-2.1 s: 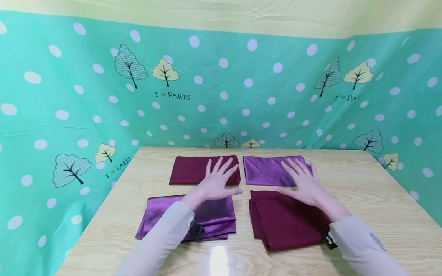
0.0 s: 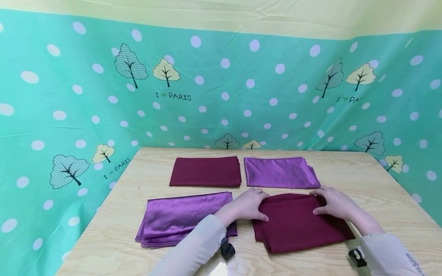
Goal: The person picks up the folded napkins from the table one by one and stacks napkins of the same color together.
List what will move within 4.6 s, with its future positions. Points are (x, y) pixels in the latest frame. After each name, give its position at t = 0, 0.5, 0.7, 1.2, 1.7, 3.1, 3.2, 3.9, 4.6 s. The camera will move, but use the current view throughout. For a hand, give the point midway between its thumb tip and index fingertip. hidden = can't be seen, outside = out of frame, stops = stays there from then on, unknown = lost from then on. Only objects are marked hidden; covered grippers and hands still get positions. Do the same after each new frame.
folded maroon napkin: (298, 222) (298, 222) (298, 222) (298, 220) (292, 213) (272, 181) (270, 179) (253, 170) (237, 165)
left hand: (268, 209) (267, 210) (267, 209) (266, 206) (259, 198) (237, 167) (235, 164) (218, 153) (202, 148)
right hand: (310, 205) (312, 202) (314, 201) (315, 197) (313, 189) (299, 167) (296, 166) (278, 157) (261, 153)

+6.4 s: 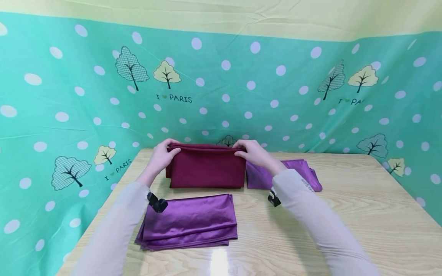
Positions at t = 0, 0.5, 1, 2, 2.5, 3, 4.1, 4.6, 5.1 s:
left hand: (176, 146) (177, 149) (178, 150) (180, 153) (180, 155) (179, 156) (174, 160) (172, 164) (171, 175)
right hand: (231, 152) (230, 152) (233, 152) (236, 155) (236, 158) (236, 159) (241, 160) (237, 168) (234, 177)

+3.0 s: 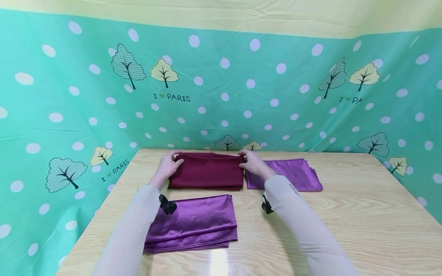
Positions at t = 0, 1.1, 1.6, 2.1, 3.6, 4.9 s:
folded purple satin napkin: (189, 222) (189, 222) (189, 222) (189, 222) (188, 223) (211, 226)
left hand: (178, 156) (172, 160) (171, 164) (169, 175) (164, 213) (175, 213)
right hand: (236, 159) (241, 160) (237, 168) (233, 178) (217, 202) (241, 203)

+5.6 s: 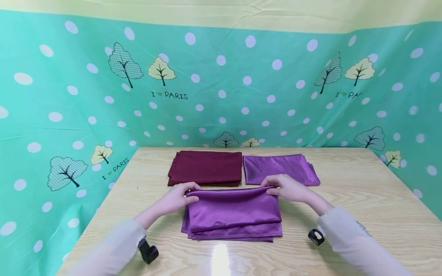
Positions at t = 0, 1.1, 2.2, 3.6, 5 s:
folded purple satin napkin: (234, 214) (261, 197) (280, 177) (281, 165) (281, 165)
left hand: (198, 197) (225, 180) (246, 163) (248, 151) (249, 156)
right hand: (263, 192) (290, 177) (309, 157) (308, 146) (306, 150)

